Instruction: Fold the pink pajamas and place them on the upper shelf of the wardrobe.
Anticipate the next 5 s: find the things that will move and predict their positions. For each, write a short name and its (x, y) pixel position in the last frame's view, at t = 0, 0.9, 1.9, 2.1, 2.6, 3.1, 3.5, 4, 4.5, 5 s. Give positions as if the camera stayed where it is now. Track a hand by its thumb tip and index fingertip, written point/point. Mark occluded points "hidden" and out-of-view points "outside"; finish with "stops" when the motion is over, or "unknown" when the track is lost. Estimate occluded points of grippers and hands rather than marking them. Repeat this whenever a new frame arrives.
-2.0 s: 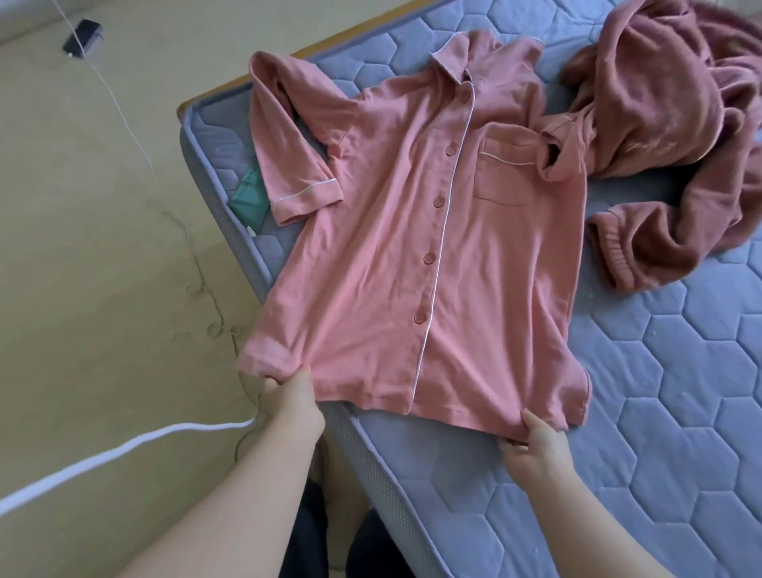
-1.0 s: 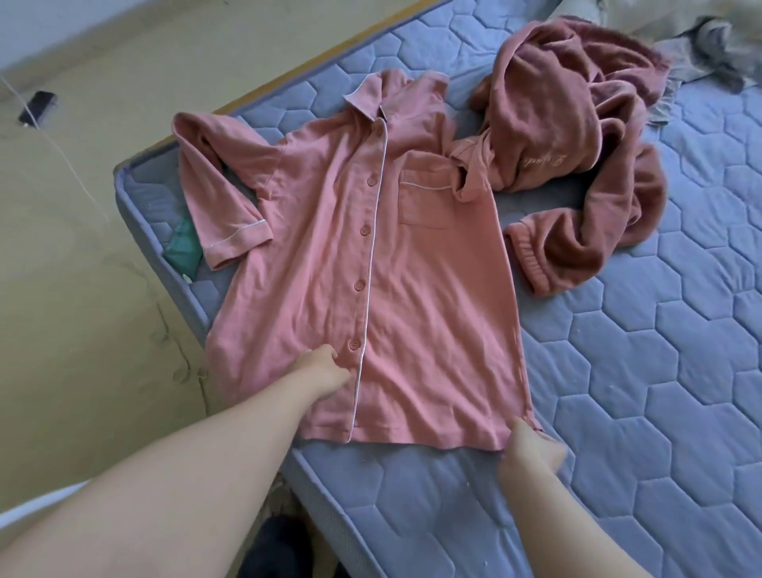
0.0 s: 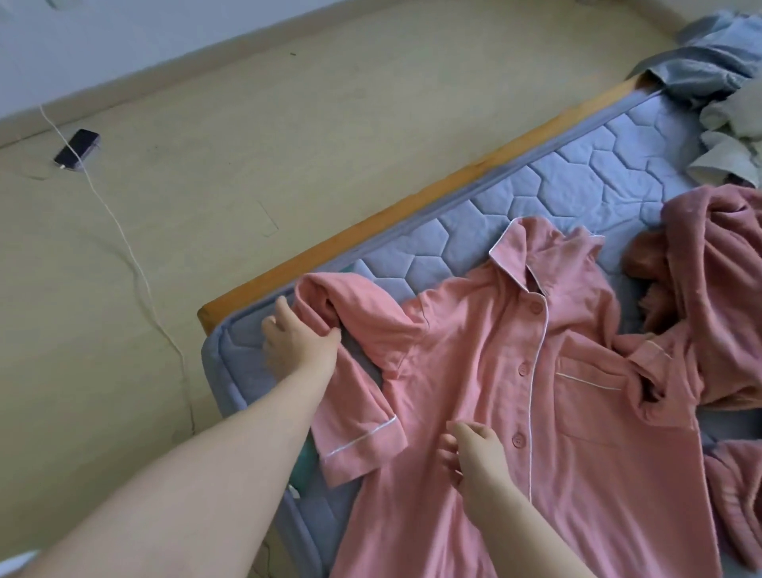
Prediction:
pink pajama shirt with white piping: (524, 423) (514, 411) (481, 383) (487, 385) (490, 410) (520, 401) (519, 389) (512, 387) (577, 442) (631, 414)
dark rose fleece garment: (720, 304) (720, 304) (720, 304) (720, 304) (720, 304) (720, 304) (720, 304) (720, 304) (756, 327) outside
left hand: (334, 323)/(278, 296) (319, 289)/(307, 311) (201, 295)/(198, 286) (154, 298)/(169, 276) (391, 302)/(403, 303) (471, 279)/(474, 262) (473, 267)/(477, 274) (469, 303)/(468, 254) (559, 368)/(561, 334) (727, 361)/(717, 330)
right hand: (446, 429)/(447, 423) (382, 396)/(401, 378) (367, 353)/(374, 336) (369, 354)/(377, 338) (510, 379)/(509, 364) (588, 307)/(592, 292) (566, 286)/(573, 285) (566, 310)/(570, 288) (749, 354)/outside outside

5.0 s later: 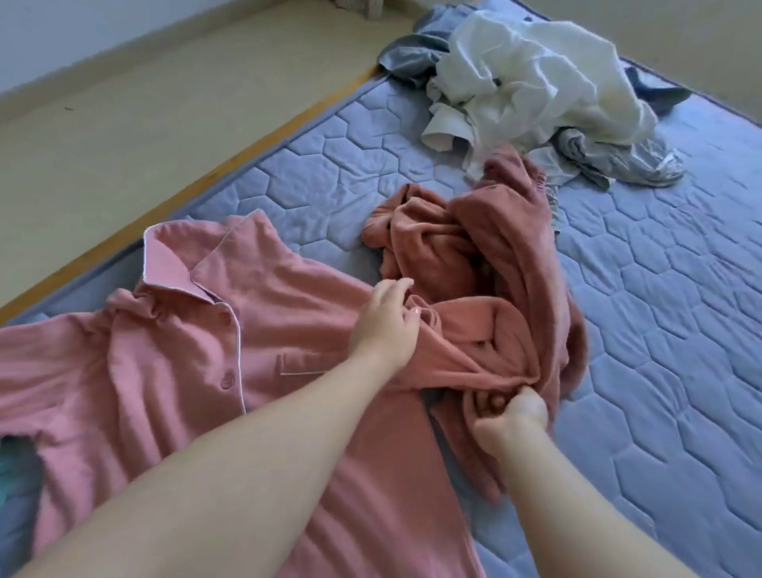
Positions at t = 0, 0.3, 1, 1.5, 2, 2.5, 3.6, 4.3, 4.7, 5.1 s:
pink pajama shirt with white piping: (250, 399) (252, 394) (280, 476) outside outside (287, 494) (307, 468) (294, 467) (294, 467) (307, 421)
dark rose fleece garment: (500, 268) (500, 268) (474, 306) (472, 281) (457, 323) (451, 162) stops
left hand: (414, 305)/(410, 277) (447, 349)/(446, 305) (304, 340)/(311, 340) (461, 260)/(418, 258) (463, 285)/(456, 303) (335, 307)/(345, 297) (344, 336)/(347, 340) (260, 414)/(267, 410) (38, 429)/(38, 424) outside
right hand: (510, 375)/(499, 374) (489, 385)/(475, 382) (460, 388)/(480, 341) (511, 313)/(527, 321) (504, 339)/(496, 342) (402, 386)/(386, 369) (561, 293)/(566, 325) (340, 429)/(345, 412) (192, 428)/(194, 412) (75, 443)/(105, 422)

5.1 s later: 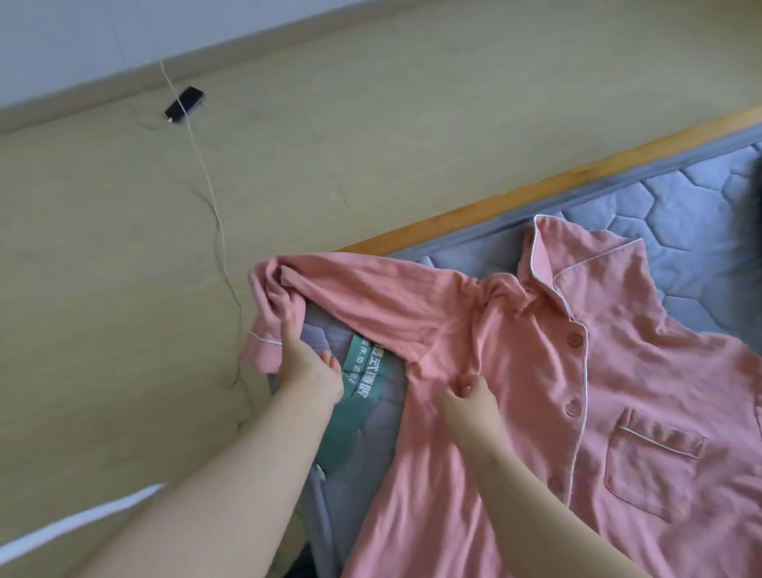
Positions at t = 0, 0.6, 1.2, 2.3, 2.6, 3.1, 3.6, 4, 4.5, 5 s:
pink pajama shirt with white piping: (536, 441) (551, 435) (605, 468) (592, 477) (564, 458) (555, 457) (562, 455) (565, 459) (560, 459) (565, 493)
left hand: (292, 303)/(309, 334) (187, 150)/(184, 130) (372, 35)/(340, 38) (575, 412)/(585, 406) (495, 332)/(497, 287) (451, 295)/(422, 293) (450, 265)/(443, 268) (432, 269)/(434, 265) (455, 327)/(420, 326) (617, 442)/(643, 407)
right hand: (444, 389)/(451, 377) (473, 397)/(491, 388) (502, 412)/(499, 396) (749, 485)/(749, 481) (669, 426)/(717, 435) (684, 456)/(678, 444) (730, 426)/(717, 413) (729, 444)/(732, 447) (740, 458)/(751, 452) outside

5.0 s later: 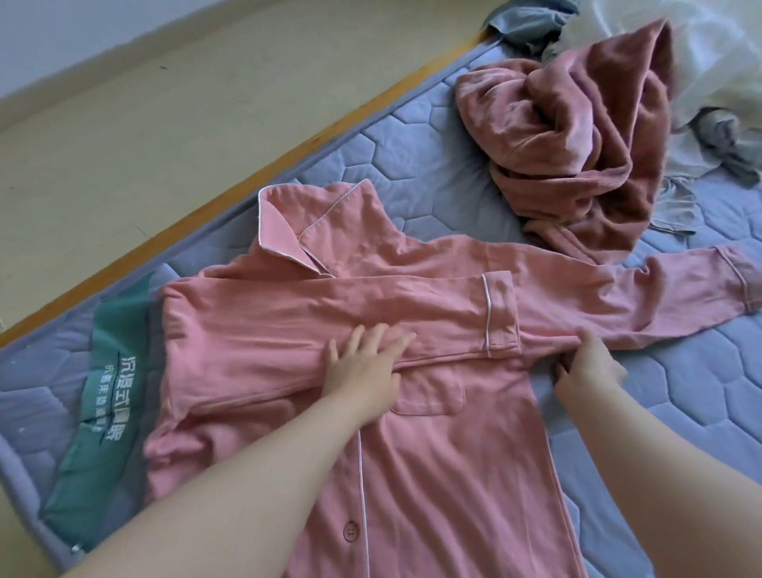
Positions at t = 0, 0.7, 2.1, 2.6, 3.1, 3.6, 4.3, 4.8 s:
pink pajama shirt with white piping: (369, 435) (361, 404) (348, 398) (349, 389) (349, 412) (352, 495) (354, 537) outside
left hand: (392, 364)/(407, 323) (277, 312)/(307, 297) (195, 362)/(209, 319) (339, 261)/(339, 220) (265, 405)/(263, 355) outside outside outside
right hand: (572, 325)/(586, 343) (455, 356)/(421, 329) (451, 314)/(459, 282) (390, 336)/(406, 303) (395, 369)/(403, 328) outside outside outside

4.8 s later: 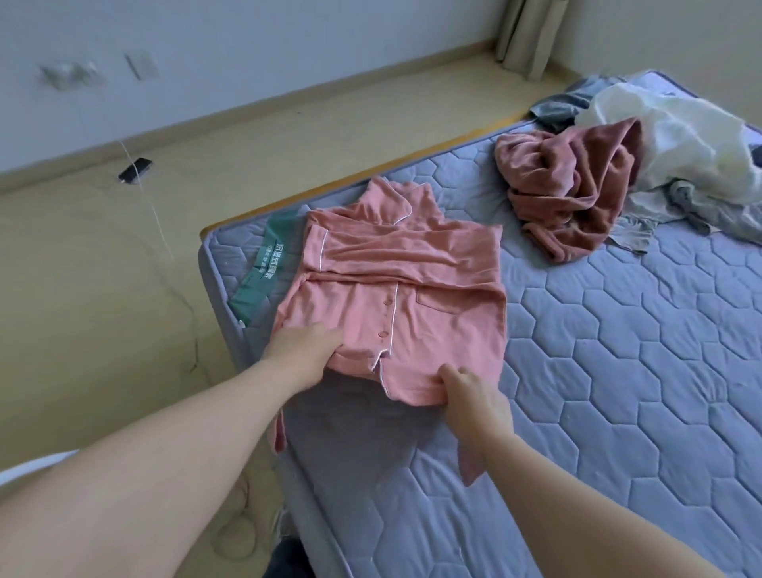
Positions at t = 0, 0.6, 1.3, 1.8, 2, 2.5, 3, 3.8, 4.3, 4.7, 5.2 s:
pink pajama shirt with white piping: (393, 304) (392, 256) (382, 212) (391, 230) (392, 246) (397, 275) (407, 275) (410, 277) (409, 275) (405, 275) (416, 292)
left hand: (311, 348)/(333, 337) (313, 210)/(316, 207) (349, 210)/(338, 170) (322, 266)/(306, 263) (325, 299)/(311, 295) (326, 313)/(307, 309) (357, 288)/(332, 259) (392, 295)/(386, 273) (383, 300)/(383, 278) (379, 304)/(381, 283) (386, 277)/(387, 267)
right hand: (460, 395)/(447, 385) (487, 281)/(482, 275) (423, 206)/(452, 184) (403, 265)/(411, 281) (413, 288)/(433, 300) (472, 278)/(486, 300) (520, 318)/(542, 323) (521, 229)/(529, 205) (441, 331)/(454, 345) (414, 323)/(427, 337) (443, 359)/(449, 358)

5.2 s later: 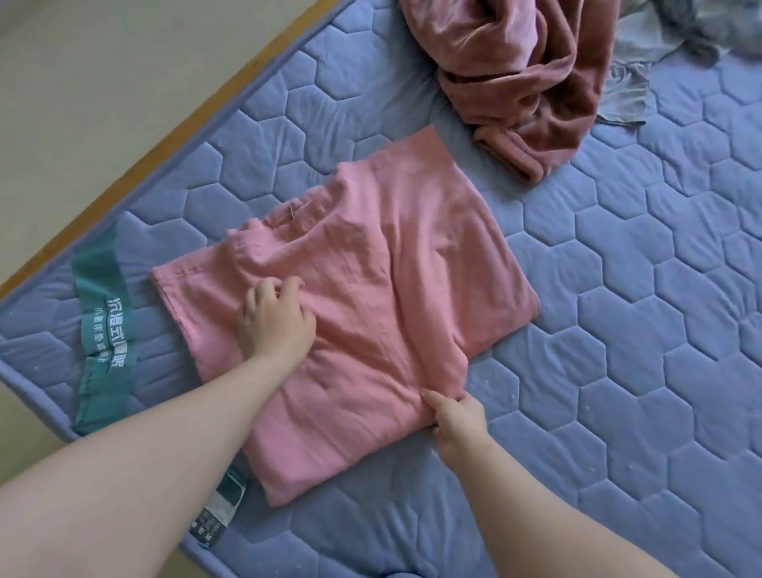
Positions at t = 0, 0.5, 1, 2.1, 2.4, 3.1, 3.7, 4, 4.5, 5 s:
pink pajama shirt with white piping: (351, 310) (371, 325) (376, 330) (320, 344) (320, 348) (309, 359) (301, 361) (312, 347) (311, 336) (318, 396)
left hand: (298, 308)/(294, 284) (356, 273)/(309, 229) (351, 279)/(349, 272) (242, 431)/(224, 421) (240, 424)/(223, 444) (227, 375)/(222, 374) (214, 343)/(205, 333) (205, 338)/(185, 322) (213, 343)/(172, 349) (233, 401)/(223, 395)
right hand: (418, 393)/(426, 392) (448, 404)/(448, 400) (449, 369)/(434, 373) (417, 398)/(424, 400) (406, 346)/(416, 345) (364, 332)/(362, 317) (377, 345)/(361, 312) (406, 303)/(411, 309) (398, 315)/(440, 314) (396, 387)/(413, 381)

